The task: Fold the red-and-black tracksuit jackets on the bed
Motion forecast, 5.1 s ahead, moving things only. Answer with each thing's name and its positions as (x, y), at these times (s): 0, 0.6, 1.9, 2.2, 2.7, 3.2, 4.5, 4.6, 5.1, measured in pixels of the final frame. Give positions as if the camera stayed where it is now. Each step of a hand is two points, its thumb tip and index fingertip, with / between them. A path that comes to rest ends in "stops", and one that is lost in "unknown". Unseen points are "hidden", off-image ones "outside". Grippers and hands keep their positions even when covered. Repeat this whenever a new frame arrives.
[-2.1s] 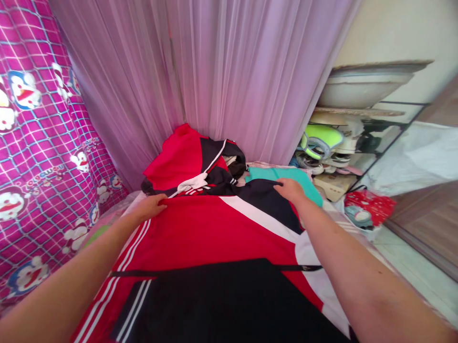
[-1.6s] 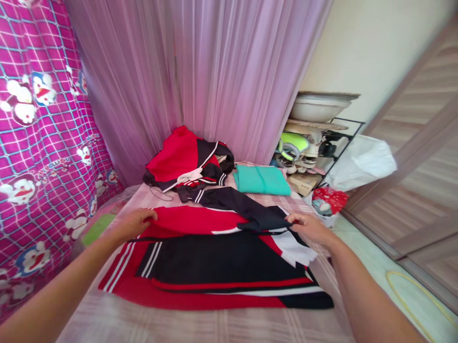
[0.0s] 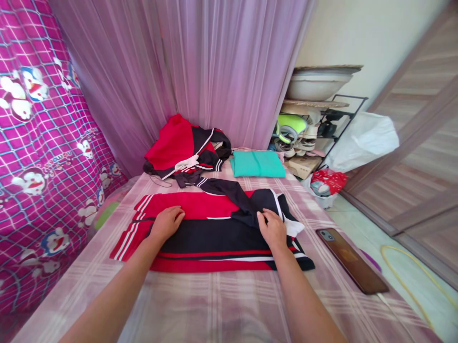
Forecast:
left hand: (184, 213)/(185, 214) (231, 191)/(241, 184) (208, 223)/(205, 205) (195, 212)/(194, 204) (181, 202)/(175, 196) (179, 206)/(174, 200) (197, 201)/(195, 193) (198, 201)/(195, 193) (178, 201)/(171, 193)
right hand: (259, 213)/(258, 217) (257, 225)/(252, 224) (263, 217)/(264, 230) (257, 221)/(264, 241) (252, 195)/(250, 191) (252, 200)/(257, 194) (231, 204)/(232, 196) (238, 204)/(239, 197) unknown

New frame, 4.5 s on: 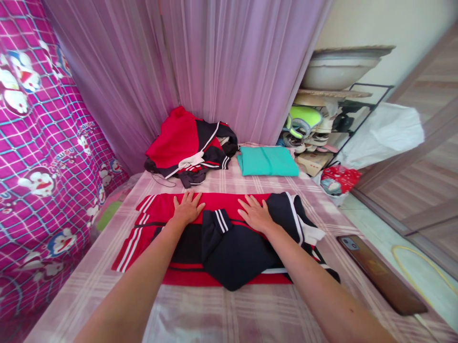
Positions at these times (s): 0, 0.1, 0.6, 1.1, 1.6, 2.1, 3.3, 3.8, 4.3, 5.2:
red-and-black tracksuit jacket: (225, 237) (226, 237) (226, 238) (218, 238) (215, 238) (217, 238) (215, 237) (218, 237) (217, 237) (226, 235)
left hand: (204, 203)/(200, 193) (204, 202)/(200, 193) (183, 203)/(175, 194) (185, 202)/(176, 194) (186, 202)/(177, 193) (185, 202)/(175, 194) (186, 202)/(176, 194) (186, 202)/(176, 194) (186, 202)/(176, 194) (186, 202)/(180, 195)

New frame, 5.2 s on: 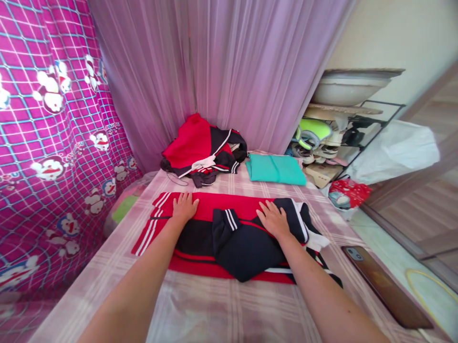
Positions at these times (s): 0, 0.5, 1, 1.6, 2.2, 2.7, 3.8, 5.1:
left hand: (197, 200)/(192, 194) (175, 207)/(176, 201) (165, 210)/(167, 206) (191, 212)/(191, 202) (186, 216)/(186, 217) (187, 214)/(186, 217) (184, 198)/(186, 196) (172, 195)/(168, 197)
right hand: (259, 210)/(260, 203) (259, 210)/(260, 203) (259, 210)/(260, 203) (259, 210)/(260, 203) (269, 231)/(267, 227) (272, 228)/(270, 232) (270, 211)/(265, 209) (272, 205)/(274, 199)

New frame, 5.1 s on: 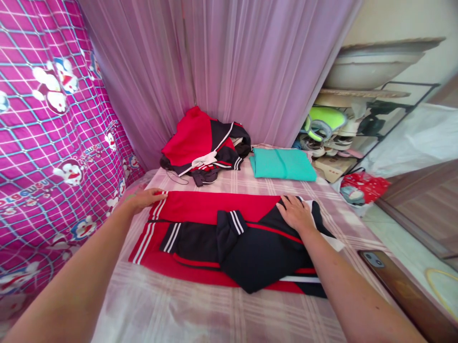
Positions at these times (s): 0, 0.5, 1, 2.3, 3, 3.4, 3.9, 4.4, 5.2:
left hand: (170, 195)/(168, 197) (167, 194)/(161, 197) (184, 199)/(185, 192) (183, 197)/(180, 195) (193, 204)/(192, 195) (193, 205)/(193, 194) (190, 200)/(191, 196) (207, 220)/(204, 207) (235, 228)/(231, 218)
right hand: (279, 203)/(280, 197) (279, 204)/(281, 197) (279, 203)/(281, 196) (273, 205)/(270, 199) (284, 202)/(287, 195) (273, 212)/(274, 202) (280, 212)/(280, 205) (281, 212)/(279, 205) (291, 217)/(285, 216)

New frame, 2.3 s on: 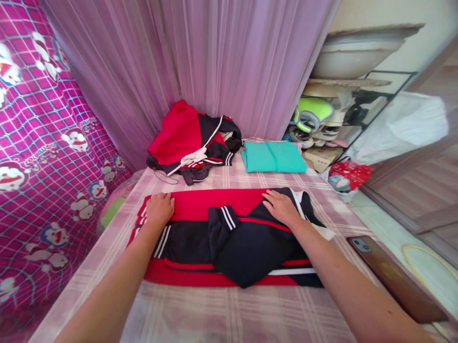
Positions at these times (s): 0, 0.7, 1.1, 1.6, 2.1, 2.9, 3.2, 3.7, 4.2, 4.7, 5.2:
left hand: (173, 198)/(169, 196) (184, 205)/(183, 195) (185, 205)/(184, 194) (180, 200)/(182, 196) (199, 220)/(196, 207) (228, 226)/(224, 216) (224, 228)/(222, 221) (164, 202)/(163, 199) unknown
right hand: (266, 199)/(262, 193) (276, 195)/(279, 188) (265, 206)/(266, 196) (273, 206)/(272, 198) (273, 206)/(271, 199) (283, 210)/(278, 209) (296, 222)/(290, 218) (288, 218)/(284, 213) unknown

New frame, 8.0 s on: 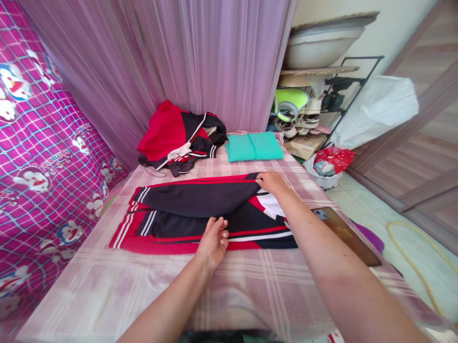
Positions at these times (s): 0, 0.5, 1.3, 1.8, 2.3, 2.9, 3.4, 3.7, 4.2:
left hand: (226, 213)/(218, 221) (227, 214)/(225, 227) (210, 209)/(213, 209) (212, 216)/(205, 200) (213, 216)/(206, 200) (183, 194)/(178, 186) (175, 197)/(168, 187) (175, 198)/(170, 189) (168, 196)/(168, 190)
right hand: (257, 179)/(256, 181) (256, 176)/(256, 177) (226, 193)/(224, 183) (213, 203)/(216, 190) (241, 190)/(244, 181) (222, 196)/(224, 189) (193, 204)/(197, 193) (215, 203)/(221, 193) (234, 203)/(237, 194)

